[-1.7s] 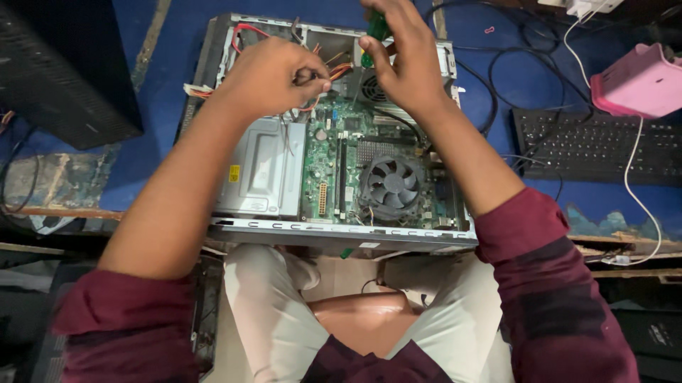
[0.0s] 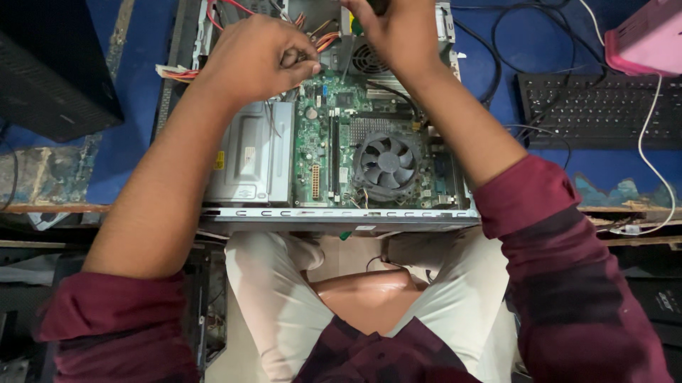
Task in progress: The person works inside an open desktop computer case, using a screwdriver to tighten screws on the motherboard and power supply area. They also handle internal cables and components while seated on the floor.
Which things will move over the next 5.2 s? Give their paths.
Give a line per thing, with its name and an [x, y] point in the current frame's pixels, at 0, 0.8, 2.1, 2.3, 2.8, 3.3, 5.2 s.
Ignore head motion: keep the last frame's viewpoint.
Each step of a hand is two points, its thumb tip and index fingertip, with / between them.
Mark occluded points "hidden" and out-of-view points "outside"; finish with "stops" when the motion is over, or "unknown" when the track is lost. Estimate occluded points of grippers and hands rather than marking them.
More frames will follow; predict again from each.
bundle of multicolored power cables: [322, 45] [322, 43] [248, 79] stops
left hand: [314, 73]/[312, 58] [314, 78]/[311, 66] [344, 66]/[338, 58] [347, 60]/[344, 52] [352, 54]/[343, 54] [349, 51]/[342, 47] [354, 49]/[347, 48]

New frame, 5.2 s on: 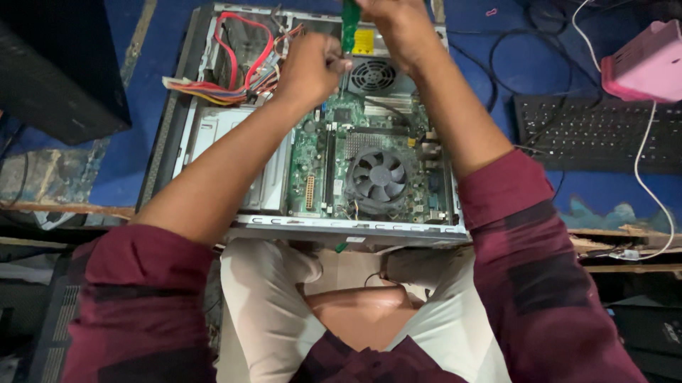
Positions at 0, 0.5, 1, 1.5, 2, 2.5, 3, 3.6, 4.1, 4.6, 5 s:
green-handled screwdriver: [348, 40] [351, 38] [352, 39] [355, 44] [356, 38] [351, 35] [355, 29] [359, 29] [635, 87] outside outside
left hand: [352, 63]/[346, 63] [354, 68]/[344, 65] [351, 65]/[345, 60] [355, 67]/[345, 64] [350, 88]/[337, 80] [328, 96]/[331, 92] [330, 93]/[334, 93] [333, 98]/[334, 91] [385, 117]/[390, 110] [538, 196]/[547, 198] [534, 195]/[548, 185]
right hand: [358, 2]/outside outside outside outside [336, 20]/outside [342, 27]/outside outside outside [663, 114]/outside outside outside

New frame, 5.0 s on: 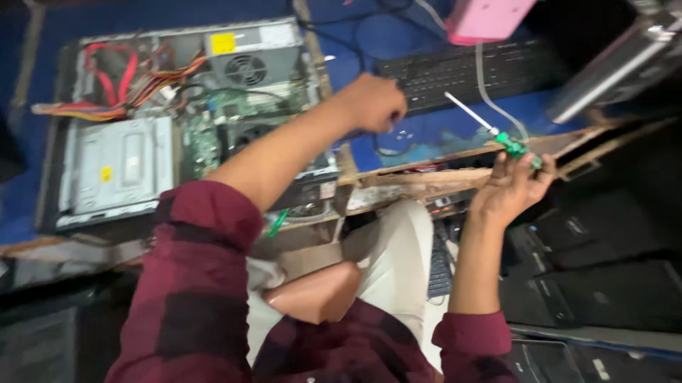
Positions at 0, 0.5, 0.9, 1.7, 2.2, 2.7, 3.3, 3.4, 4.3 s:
green-handled screwdriver: [503, 138] [236, 27] [134, 41] [119, 63] [125, 67] [123, 70] [140, 76] [135, 80] [141, 72]
bundle of multicolored power cables: [139, 96] [174, 71] [146, 82] [69, 118] [67, 118] hidden hidden hidden hidden
left hand: [386, 131]/[394, 120] [150, 83]/[150, 72] [146, 93]/[144, 76] [163, 110]/[129, 95] [160, 110]/[140, 95] [160, 110]/[135, 94] [158, 111]/[141, 100] [155, 108]/[144, 65] [158, 108]/[153, 100]
right hand: [530, 156]/[544, 156] outside [121, 21]/outside [105, 55]/[84, 24] [105, 63]/[99, 27] [112, 59]/[93, 38] [111, 54]/[101, 49] [107, 56]/[91, 53] [109, 36]/[117, 36]

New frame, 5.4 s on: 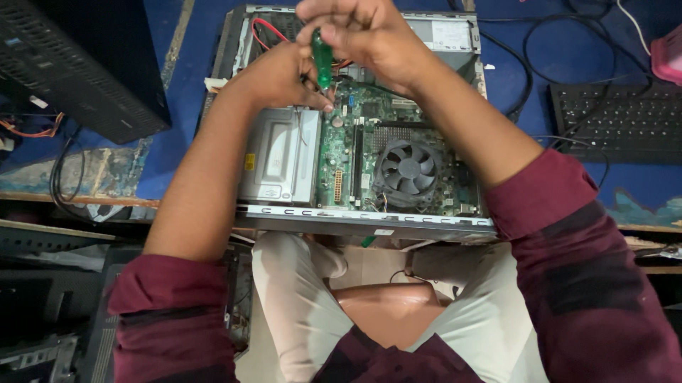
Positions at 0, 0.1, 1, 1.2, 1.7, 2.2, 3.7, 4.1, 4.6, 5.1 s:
green-handled screwdriver: [324, 72] [324, 71] [329, 75] [327, 71] [330, 70] [330, 76] [374, 26] [369, 29] [367, 31] hidden
bundle of multicolored power cables: [339, 68] [341, 66] [348, 68] [350, 62] hidden hidden [279, 103] stops
left hand: [329, 112]/[325, 94] [327, 112]/[321, 96] [320, 112]/[296, 93] [322, 113]/[305, 94] [318, 109]/[320, 95] [319, 112]/[315, 94] [326, 111]/[326, 109] [328, 107]/[328, 110] [328, 115]/[329, 112] [366, 107]/[366, 101]
right hand: [327, 34]/[312, 25] [325, 36]/[311, 32] [319, 40]/[313, 31] [327, 39]/[319, 36] [327, 53]/[310, 36] [333, 65]/[316, 43] outside/[373, 10] outside/[375, 14] outside/[371, 14] [415, 12]/[416, 3]

